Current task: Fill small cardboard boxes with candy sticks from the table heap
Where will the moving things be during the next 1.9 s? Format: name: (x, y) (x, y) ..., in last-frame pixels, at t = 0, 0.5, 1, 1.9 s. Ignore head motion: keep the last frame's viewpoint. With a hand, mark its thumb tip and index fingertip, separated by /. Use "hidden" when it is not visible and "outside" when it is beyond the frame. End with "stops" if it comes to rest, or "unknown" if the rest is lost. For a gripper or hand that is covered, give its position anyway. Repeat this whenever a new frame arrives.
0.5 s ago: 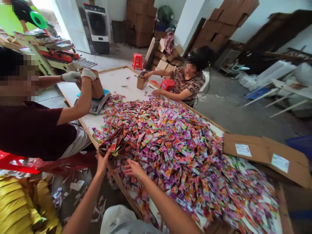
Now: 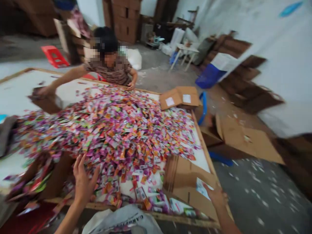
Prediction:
small brown cardboard box: hidden hidden (149, 173) (140, 187)
left hand: (99, 166)/(85, 154) (136, 166)/(131, 154) (118, 154)/(115, 155) (127, 182)/(127, 171)

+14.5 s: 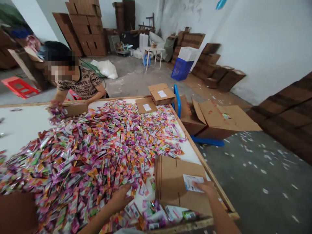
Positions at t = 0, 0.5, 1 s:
small brown cardboard box: hidden (136, 188) (114, 214)

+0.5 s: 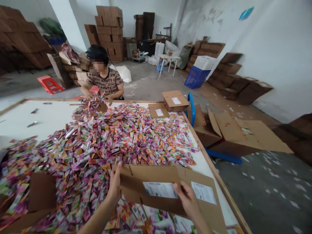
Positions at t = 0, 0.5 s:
small brown cardboard box: (151, 187) (126, 208)
right hand: (175, 183)/(170, 180) (142, 200)/(143, 187)

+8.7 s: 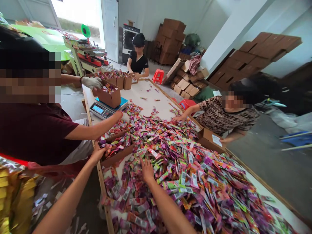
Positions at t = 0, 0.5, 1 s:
small brown cardboard box: (116, 147) (117, 149) (125, 161)
left hand: (109, 142)/(102, 137) (106, 150)/(101, 145) (125, 163)/(126, 153)
right hand: (139, 170)/(141, 157) (134, 149)/(135, 142) (142, 164)/(140, 158)

